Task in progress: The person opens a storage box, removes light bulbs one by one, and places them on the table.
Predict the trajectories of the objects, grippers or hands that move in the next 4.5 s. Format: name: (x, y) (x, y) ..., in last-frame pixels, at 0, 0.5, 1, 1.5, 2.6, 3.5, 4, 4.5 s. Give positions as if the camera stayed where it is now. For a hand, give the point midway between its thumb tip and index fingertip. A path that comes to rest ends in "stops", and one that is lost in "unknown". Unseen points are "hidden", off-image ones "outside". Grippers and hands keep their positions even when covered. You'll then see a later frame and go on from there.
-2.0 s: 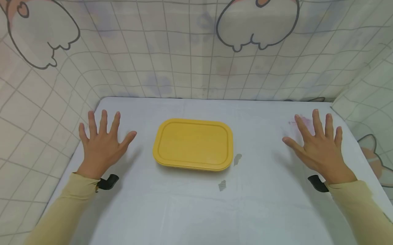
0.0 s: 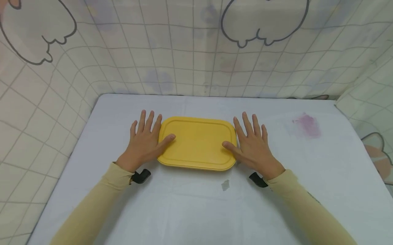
yellow plastic storage box: (197, 149) (196, 149) (200, 152) (204, 157) (210, 162) stops
yellow plastic lid: (197, 143) (196, 143) (199, 146) (204, 151) (210, 158) stops
left hand: (167, 125) (169, 132) (171, 140) (174, 147) (179, 156) (172, 140) (171, 145) (171, 148)
right hand: (228, 130) (224, 134) (227, 143) (232, 147) (239, 152) (246, 139) (246, 147) (248, 149)

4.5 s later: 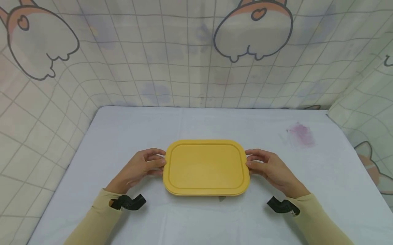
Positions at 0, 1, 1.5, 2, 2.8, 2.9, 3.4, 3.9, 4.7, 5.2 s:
yellow plastic lid: (206, 167) (207, 167) (207, 167) (207, 165) (205, 152) (205, 150) (205, 140) (205, 130) (202, 117) (202, 121)
left hand: (168, 157) (166, 158) (166, 157) (166, 154) (165, 143) (164, 142) (165, 133) (166, 123) (168, 112) (171, 117)
right hand: (243, 157) (244, 156) (245, 156) (246, 153) (243, 142) (242, 141) (241, 132) (240, 122) (234, 112) (232, 116)

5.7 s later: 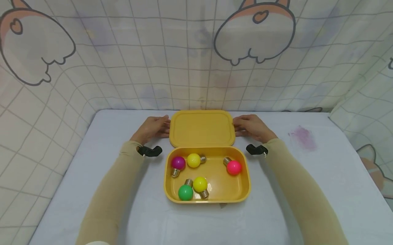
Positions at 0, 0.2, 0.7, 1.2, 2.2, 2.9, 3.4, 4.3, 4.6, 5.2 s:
left hand: (170, 120) (170, 120) (165, 119) (164, 124) (172, 151) (171, 156) (169, 161) stops
right hand: (231, 122) (230, 122) (234, 124) (234, 126) (216, 156) (205, 167) (201, 173) (199, 182) stops

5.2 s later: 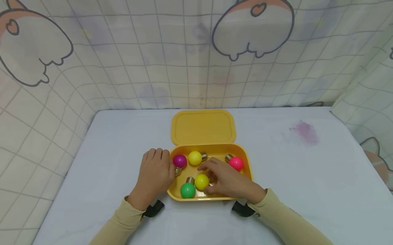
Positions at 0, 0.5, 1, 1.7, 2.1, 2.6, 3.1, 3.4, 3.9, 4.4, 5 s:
yellow light bulb: (203, 183) (202, 184) (202, 186) (202, 183) (201, 182) (202, 178) (209, 168) (216, 161) (224, 153) (245, 145) (256, 141)
right hand: (200, 179) (201, 180) (201, 183) (201, 181) (202, 179) (202, 175) (210, 166) (216, 161) (225, 153) (244, 145) (254, 141)

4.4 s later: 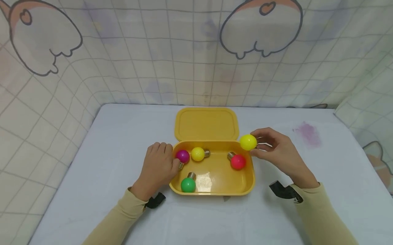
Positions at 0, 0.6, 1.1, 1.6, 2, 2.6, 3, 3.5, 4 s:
yellow light bulb: (249, 143) (259, 140) (259, 141) (260, 143) stops
right hand: (248, 143) (257, 139) (257, 141) (259, 142) (260, 144) (260, 144) (262, 143) (263, 139) (257, 139)

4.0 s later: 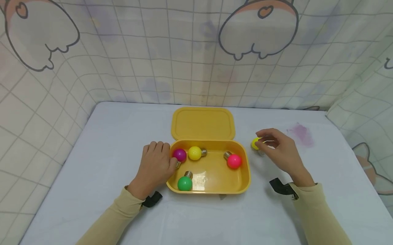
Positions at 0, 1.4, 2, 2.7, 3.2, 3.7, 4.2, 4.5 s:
pink light bulb: (233, 161) (233, 161) (232, 159) (233, 165) (235, 175) (236, 182) (234, 187) (233, 186)
right hand: (253, 139) (221, 157) (224, 157) (224, 164) (225, 168) (225, 176) (225, 181) (225, 182)

